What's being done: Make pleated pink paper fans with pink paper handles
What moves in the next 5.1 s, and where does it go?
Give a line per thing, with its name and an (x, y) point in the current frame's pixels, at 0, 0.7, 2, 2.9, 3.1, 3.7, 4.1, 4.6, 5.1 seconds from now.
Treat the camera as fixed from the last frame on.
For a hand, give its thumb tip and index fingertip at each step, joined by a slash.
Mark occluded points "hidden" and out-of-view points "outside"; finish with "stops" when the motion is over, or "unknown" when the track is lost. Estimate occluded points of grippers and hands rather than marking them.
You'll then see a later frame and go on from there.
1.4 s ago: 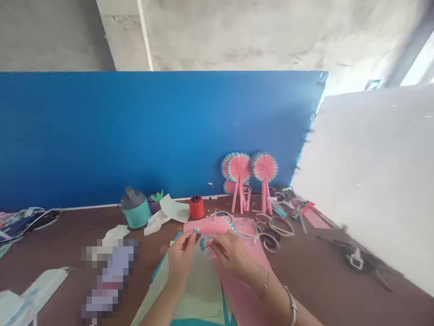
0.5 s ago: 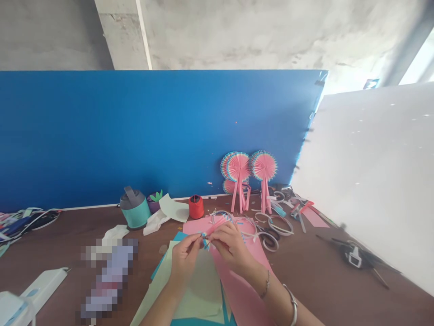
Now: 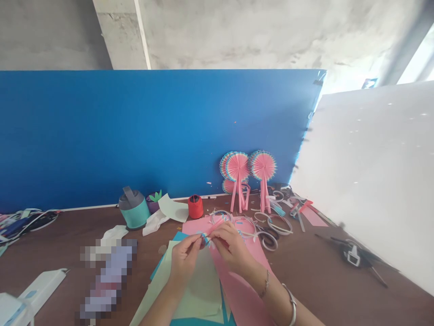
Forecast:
pleated pink paper with blue edges: (213, 235) (213, 236) (214, 239) (213, 235) (213, 234) (212, 234) (211, 236) (211, 238) (207, 241)
left hand: (201, 241)/(205, 238) (201, 240)/(205, 237) (210, 250)/(206, 241) (198, 241)/(197, 238) (197, 241)/(196, 237) (197, 241)/(197, 236) (194, 241)/(195, 238) (192, 235)/(193, 235) (208, 241)/(208, 240)
right hand: (215, 236)/(208, 240) (215, 236)/(208, 240) (216, 236)/(210, 240) (221, 237)/(218, 236) (220, 235)/(217, 236) (215, 234)/(218, 238) (215, 236)/(218, 239) (213, 240)/(221, 247) (210, 242)/(216, 248)

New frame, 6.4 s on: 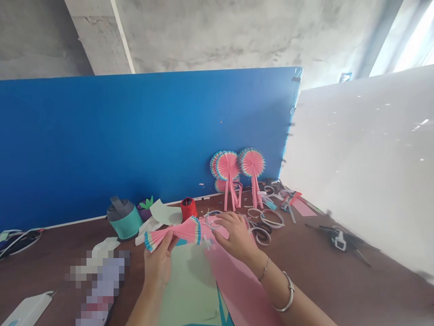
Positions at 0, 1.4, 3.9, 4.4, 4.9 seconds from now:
pleated pink paper with blue edges: (172, 233) (195, 231) hidden hidden (190, 248)
left hand: (171, 231)/(169, 228) (178, 234)/(185, 227) unknown
right hand: (214, 230)/(212, 225) (206, 242)/(212, 256) unknown

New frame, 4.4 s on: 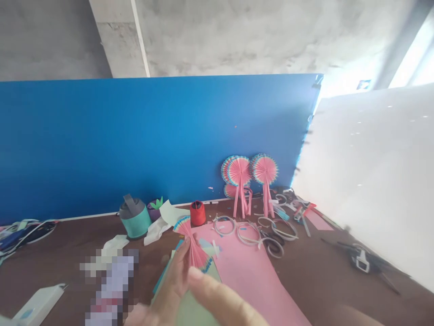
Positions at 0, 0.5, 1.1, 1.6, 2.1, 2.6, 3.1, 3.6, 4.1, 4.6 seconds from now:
pleated pink paper with blue edges: hidden (200, 254) (212, 261) (216, 238) (203, 244) stops

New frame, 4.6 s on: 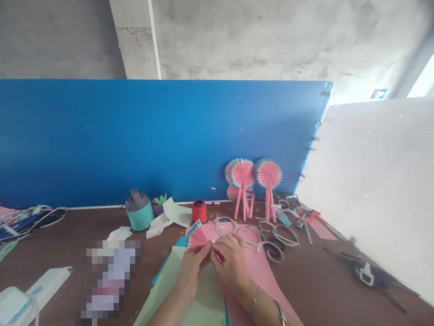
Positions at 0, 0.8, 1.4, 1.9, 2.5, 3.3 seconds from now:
pleated pink paper with blue edges: (206, 242) (185, 246) (185, 240) stops
left hand: (212, 244)/(216, 249) (184, 243)/(184, 244) (184, 237)/(183, 238) (186, 238)/(184, 237) (188, 240)/(183, 239) (184, 239)/(183, 238)
right hand: (215, 248)/(212, 256) (224, 250)/(217, 238) (227, 232)/(220, 235) (205, 214)/(210, 207) (210, 212)/(204, 196) (193, 219)/(192, 218)

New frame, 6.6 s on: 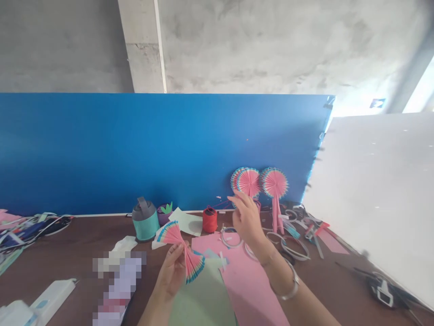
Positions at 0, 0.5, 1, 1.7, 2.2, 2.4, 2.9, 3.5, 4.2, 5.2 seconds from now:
pleated pink paper with blue edges: (184, 246) (201, 261) (199, 255) (203, 261) (207, 262) (206, 263) (223, 269) (208, 257) (197, 251) (229, 278)
left hand: (185, 246)/(181, 245) (202, 259)/(202, 260) (200, 250)/(202, 245) (204, 255)/(205, 258) (211, 259)/(206, 262) (213, 258)/(210, 261) (219, 268)/(228, 274) (213, 256)/(205, 247) (202, 247)/(199, 243) (218, 276)/(225, 262)
right hand: (240, 211)/(228, 198) (210, 260)/(200, 242) (228, 242)/(224, 251) (224, 253)/(216, 261) (221, 254)/(219, 263) (228, 257)/(225, 264) (227, 252)/(225, 263) (223, 254)/(223, 259) (226, 253)/(222, 262) (228, 254)/(225, 260)

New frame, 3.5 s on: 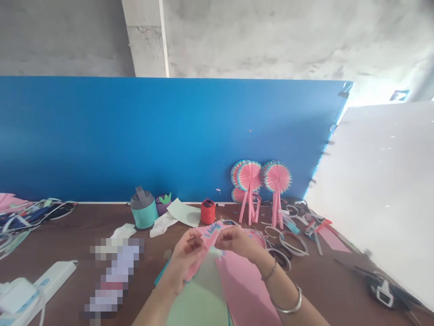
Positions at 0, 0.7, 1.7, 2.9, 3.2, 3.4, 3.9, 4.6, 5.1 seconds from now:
pleated pink paper with blue edges: (203, 248) (193, 241) (223, 269) (194, 237) (194, 237) (194, 236) (198, 232) (224, 268) (198, 236)
left hand: (207, 247)/(200, 238) (198, 238)/(195, 234) (212, 267)/(219, 254) (197, 236)/(188, 233) (197, 236)/(189, 232) (197, 235)/(188, 232) (193, 239)/(191, 231) (214, 265)/(218, 243) (200, 237)/(187, 220)

